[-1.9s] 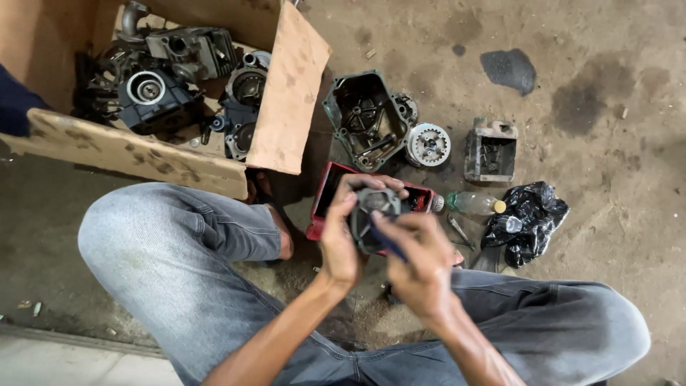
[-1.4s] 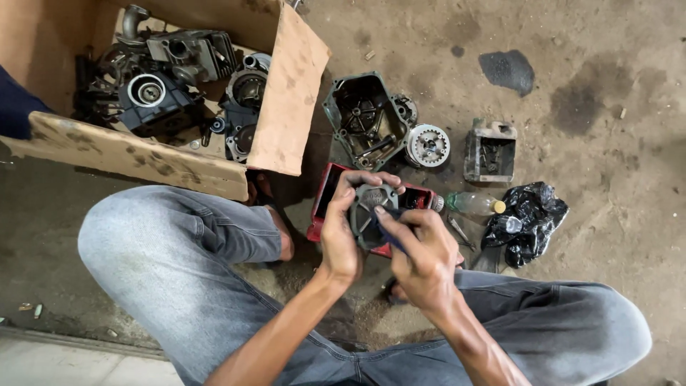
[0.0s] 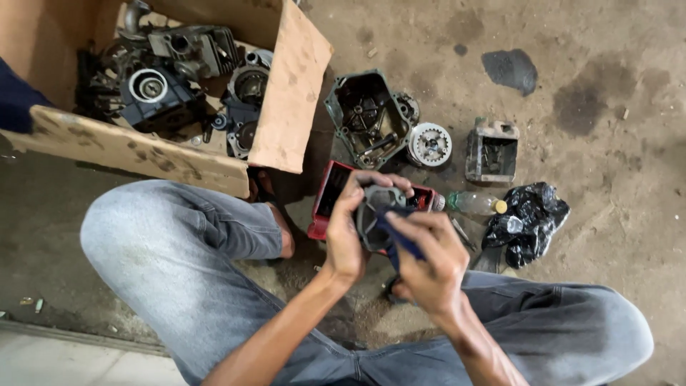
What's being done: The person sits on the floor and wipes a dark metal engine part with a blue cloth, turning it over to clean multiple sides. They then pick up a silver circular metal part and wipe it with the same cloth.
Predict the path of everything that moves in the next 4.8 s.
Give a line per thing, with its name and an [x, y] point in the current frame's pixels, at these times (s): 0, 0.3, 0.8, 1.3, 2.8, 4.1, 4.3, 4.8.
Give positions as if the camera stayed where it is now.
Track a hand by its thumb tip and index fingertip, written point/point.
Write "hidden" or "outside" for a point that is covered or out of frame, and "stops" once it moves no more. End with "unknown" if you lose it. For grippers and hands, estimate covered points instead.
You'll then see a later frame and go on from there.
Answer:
blue cloth: [400, 236] [392, 241] [387, 241] [392, 243] [408, 239] [422, 226] [404, 233] [403, 237]
right hand: [400, 232]/[391, 219] [389, 233]/[376, 220] [385, 234]/[372, 221] [388, 236]/[376, 224] [394, 233]/[389, 218] [422, 213]/[417, 196] [396, 228]/[390, 212] [390, 231]/[388, 221]

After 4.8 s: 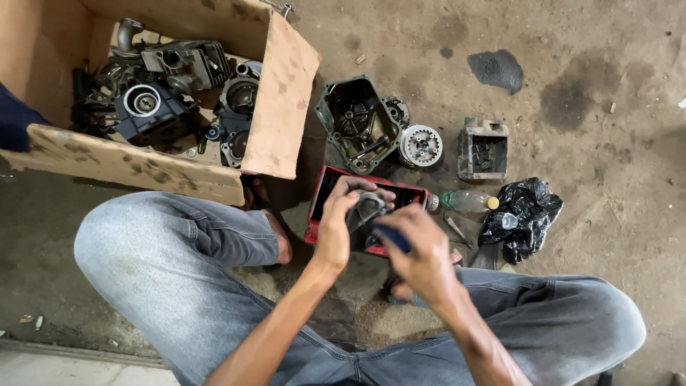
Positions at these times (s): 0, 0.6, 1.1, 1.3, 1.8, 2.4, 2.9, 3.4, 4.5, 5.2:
dark finned metal engine cover: [364, 220] [363, 218] [366, 219] [354, 210] [361, 216] stops
blue cloth: [392, 237] [387, 243] [398, 233] [379, 246] [391, 228] [385, 237] [390, 233] [389, 233] [408, 234] [384, 246]
left hand: [352, 192]/[368, 186] [349, 191]/[366, 185] [353, 193]/[372, 187] [336, 184]/[354, 177] [344, 186]/[362, 179] [335, 189]/[361, 180] [338, 191]/[366, 181] stops
right hand: [379, 231]/[377, 221] [371, 236]/[371, 225] [387, 224]/[378, 214] [370, 237]/[363, 228] [379, 222]/[377, 209] [385, 232]/[373, 225] [388, 229]/[373, 218] [384, 233]/[374, 216] [397, 226]/[390, 216] [377, 258]/[356, 237]

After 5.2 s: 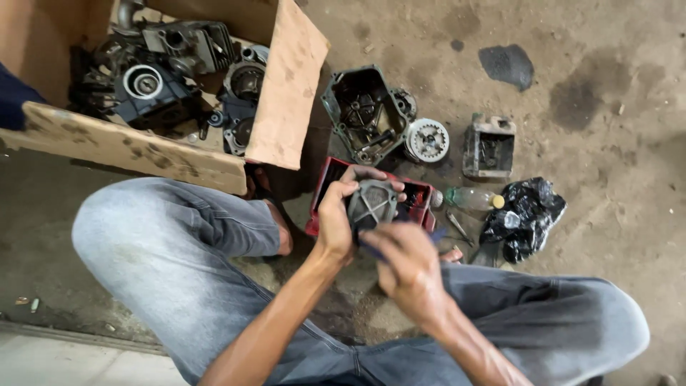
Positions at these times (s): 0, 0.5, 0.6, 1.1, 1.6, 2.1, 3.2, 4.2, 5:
dark finned metal engine cover: [372, 212] [364, 207] [365, 207] [358, 204] [362, 208] [373, 203] [377, 208] [380, 214] [386, 220]
blue cloth: [392, 242] [398, 237] [398, 237] [399, 223] [372, 237] [400, 229] [407, 221] [420, 219] [429, 234]
left hand: [352, 190]/[378, 175] [343, 185]/[370, 169] [343, 185]/[372, 169] [334, 184]/[362, 166] [341, 184]/[370, 172] [367, 176]/[373, 165] [359, 186]/[392, 170] [360, 182]/[396, 172] [367, 192]/[402, 173]
right hand: [384, 254]/[365, 233] [385, 261]/[364, 235] [392, 248]/[373, 226] [381, 257]/[356, 231] [374, 242]/[351, 221] [379, 225]/[387, 208] [408, 212]/[406, 205] [418, 208]/[416, 202] [408, 216]/[415, 211]

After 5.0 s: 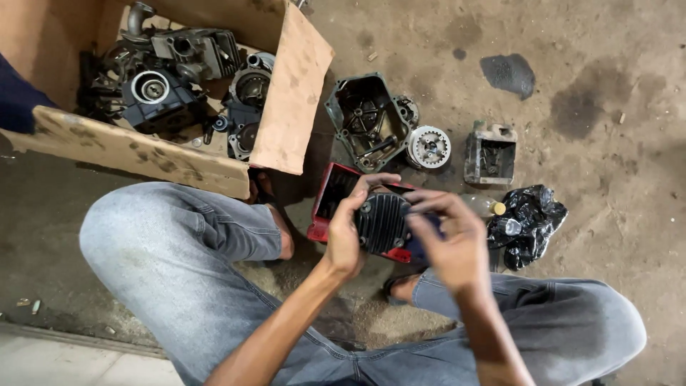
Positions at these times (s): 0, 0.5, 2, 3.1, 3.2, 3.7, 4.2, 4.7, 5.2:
dark finned metal engine cover: [383, 222] [384, 225] [378, 219] [370, 215] [370, 215] [367, 211] [368, 213] [373, 222] [376, 225]
blue cloth: [424, 236] [416, 229] [412, 224] [406, 234] [409, 236] [401, 233] [403, 239] [408, 224] [409, 226]
left hand: [364, 194]/[398, 175] [363, 199]/[405, 189] [364, 203]/[402, 190] [345, 197]/[379, 182] [344, 197]/[380, 183] [341, 192]/[374, 178] [341, 190]/[380, 180] [356, 198]/[392, 190] [357, 200]/[392, 194]
right hand: [404, 219]/[411, 213] [420, 195]/[419, 197] [395, 202]/[396, 201] [388, 219]/[397, 208] [389, 220]/[393, 208] [385, 229]/[394, 216] [388, 221]/[384, 219] [390, 204]/[387, 201] [392, 207]/[391, 204]

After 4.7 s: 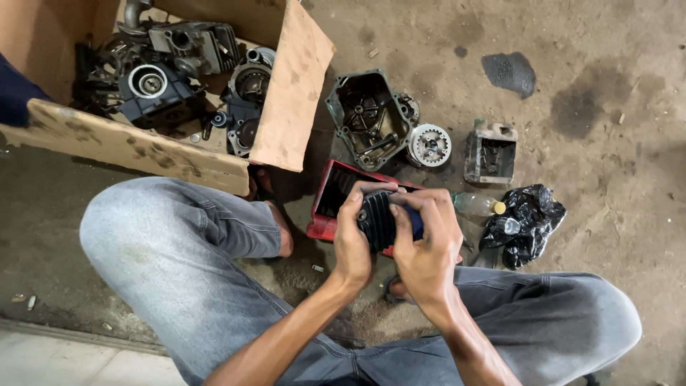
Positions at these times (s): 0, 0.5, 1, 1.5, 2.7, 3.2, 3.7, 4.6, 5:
blue cloth: [413, 222] [413, 224] [405, 237] [406, 229] [416, 239] [423, 222] [399, 244] [402, 239] [401, 227]
left hand: [361, 196]/[397, 188] [362, 197]/[397, 193] [344, 188]/[378, 178] [349, 190]/[386, 183] [345, 178]/[383, 174] [361, 191]/[397, 185] [350, 182]/[379, 173] [355, 196]/[387, 189] [352, 194]/[387, 186]
right hand: [395, 202]/[392, 199] [396, 205]/[395, 202] [396, 233]/[393, 220] [394, 217]/[390, 211] [408, 236]/[419, 217] [406, 206]/[405, 201] [384, 234]/[391, 221] [385, 226]/[388, 212] [389, 227]/[391, 203]

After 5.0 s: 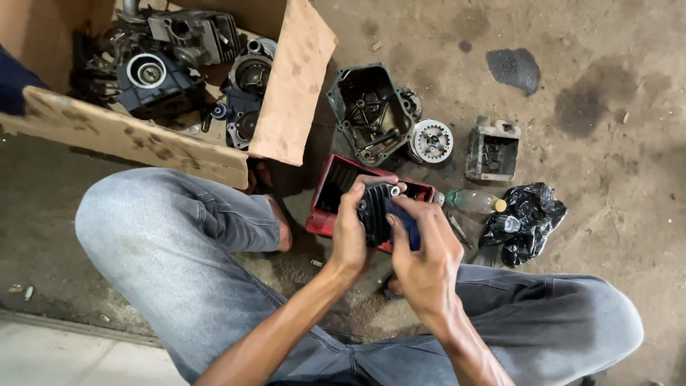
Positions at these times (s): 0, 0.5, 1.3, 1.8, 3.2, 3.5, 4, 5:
dark finned metal engine cover: [378, 213] [383, 215] [384, 216] [383, 206] [384, 205] [392, 218] [388, 216] [385, 210]
blue cloth: [406, 224] [409, 226] [407, 226] [405, 222] [401, 248] [416, 222] [410, 223] [401, 220]
left hand: [356, 189]/[392, 181] [364, 187]/[400, 187] [371, 182]/[399, 185] [366, 173]/[402, 168] [362, 175]/[404, 166] [387, 179]/[419, 181] [384, 181]/[421, 177] [372, 180]/[409, 175]
right hand: [394, 223]/[397, 200] [406, 228]/[397, 203] [400, 221]/[392, 208] [398, 218]/[392, 201] [400, 258]/[396, 233] [408, 215]/[404, 204] [407, 220]/[399, 210] [400, 220]/[392, 210]

